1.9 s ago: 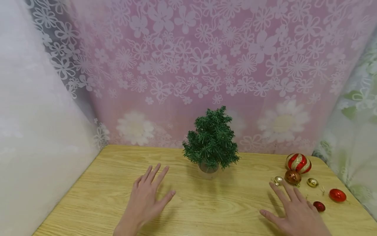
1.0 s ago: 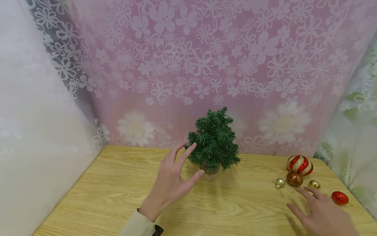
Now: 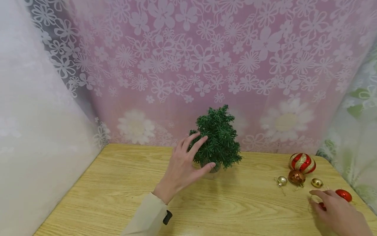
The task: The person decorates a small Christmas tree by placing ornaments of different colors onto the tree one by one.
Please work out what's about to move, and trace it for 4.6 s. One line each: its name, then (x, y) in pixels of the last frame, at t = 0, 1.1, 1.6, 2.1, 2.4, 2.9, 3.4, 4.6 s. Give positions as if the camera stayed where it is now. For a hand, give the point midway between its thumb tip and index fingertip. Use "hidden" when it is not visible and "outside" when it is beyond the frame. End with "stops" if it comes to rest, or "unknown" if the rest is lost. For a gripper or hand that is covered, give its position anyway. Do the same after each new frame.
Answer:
small dark red ball ornament: (322, 206) (314, 205) (298, 191) (288, 183) (283, 179) (273, 174) (261, 167) (239, 173)
left hand: (214, 150) (211, 150) (211, 150) (210, 150) (210, 150) (210, 150) (211, 149) (227, 175)
right hand: (313, 201) (308, 206) (296, 193) (285, 186) (282, 182) (273, 178) (261, 172) (242, 181)

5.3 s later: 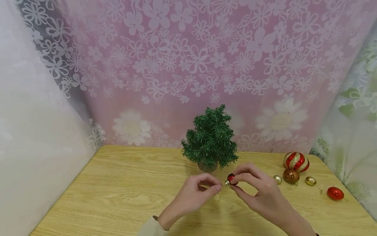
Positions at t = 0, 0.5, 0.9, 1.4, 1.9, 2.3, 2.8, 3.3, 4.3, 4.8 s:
small dark red ball ornament: (232, 178) (241, 186) (244, 189) (244, 190) (225, 189) (219, 185) (222, 173) (222, 159) (223, 152) (222, 151)
left hand: (225, 186) (217, 176) (218, 178) (218, 179) (215, 177) (214, 173) (217, 162) (217, 145) (220, 138) (204, 136)
right hand: (235, 186) (236, 187) (233, 188) (231, 185) (229, 181) (230, 177) (235, 166) (235, 152) (230, 143) (236, 147)

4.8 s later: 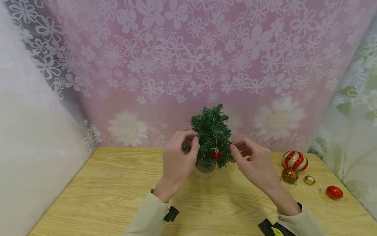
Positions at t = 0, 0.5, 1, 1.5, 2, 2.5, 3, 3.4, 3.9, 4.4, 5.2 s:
large red and gold striped ornament: (295, 161) (295, 161) (295, 161) (295, 161) (293, 158) (296, 160) (301, 157) (297, 154) (292, 155) (290, 157) (284, 159)
left hand: (201, 137) (193, 141) (194, 143) (193, 142) (193, 141) (196, 144) (197, 146) (200, 149) (204, 153) (208, 160) (212, 160)
right hand: (234, 147) (263, 154) (286, 160) (298, 157) (293, 155) (299, 157) (301, 154) (299, 151) (297, 152) (294, 153) (289, 155)

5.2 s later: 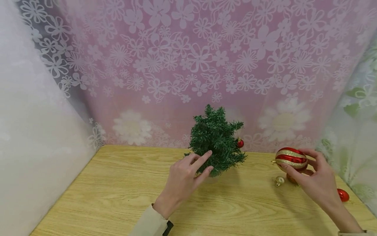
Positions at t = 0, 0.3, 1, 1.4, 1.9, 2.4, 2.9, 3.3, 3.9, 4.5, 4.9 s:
large red and gold striped ornament: (291, 160) (289, 161) (277, 163) (264, 167) (250, 174) (246, 177) (245, 178) (245, 182) (247, 191) (244, 198) (245, 197)
left hand: (216, 160) (217, 160) (220, 157) (220, 162) (226, 174) (227, 179) (224, 180) (222, 178) (224, 185) (224, 185) (227, 188)
right hand: (295, 157) (293, 158) (284, 164) (272, 167) (258, 173) (253, 176) (250, 175) (245, 182) (240, 191) (233, 192) (233, 191)

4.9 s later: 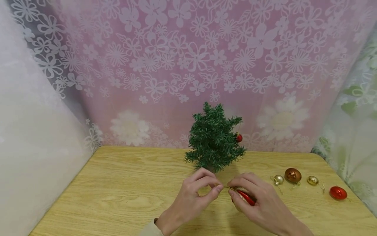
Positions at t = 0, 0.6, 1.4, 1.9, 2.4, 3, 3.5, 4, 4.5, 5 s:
large red and gold striped ornament: (244, 197) (243, 200) (221, 198) (220, 183) (219, 161) (219, 148) (219, 154) (221, 154) stops
left hand: (226, 188) (225, 190) (221, 180) (220, 163) (218, 138) (216, 125) (217, 132) (212, 134) (193, 130) (197, 127)
right hand: (232, 191) (232, 190) (228, 182) (229, 166) (227, 140) (224, 126) (222, 132) (229, 135) (253, 145) (283, 153)

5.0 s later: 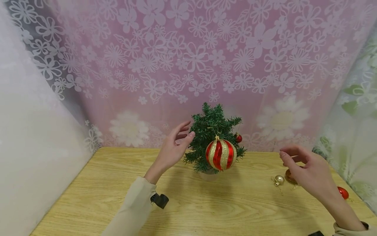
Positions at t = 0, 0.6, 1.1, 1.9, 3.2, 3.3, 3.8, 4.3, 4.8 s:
small green Christmas tree: (213, 137) (213, 138) (212, 140) (211, 143) (209, 145) (209, 145) (211, 146) (213, 147) (217, 146)
bronze ball ornament: (290, 176) (290, 176) (290, 176) (295, 176) (297, 179) (297, 179) (298, 176) (300, 171) (295, 170)
left hand: (196, 128) (199, 131) (198, 133) (203, 147) (201, 147) (201, 146) (202, 147) (205, 149) (212, 151)
right hand: (283, 153) (294, 162) (292, 170) (294, 177) (299, 179) (298, 179) (299, 175) (301, 169) (299, 168)

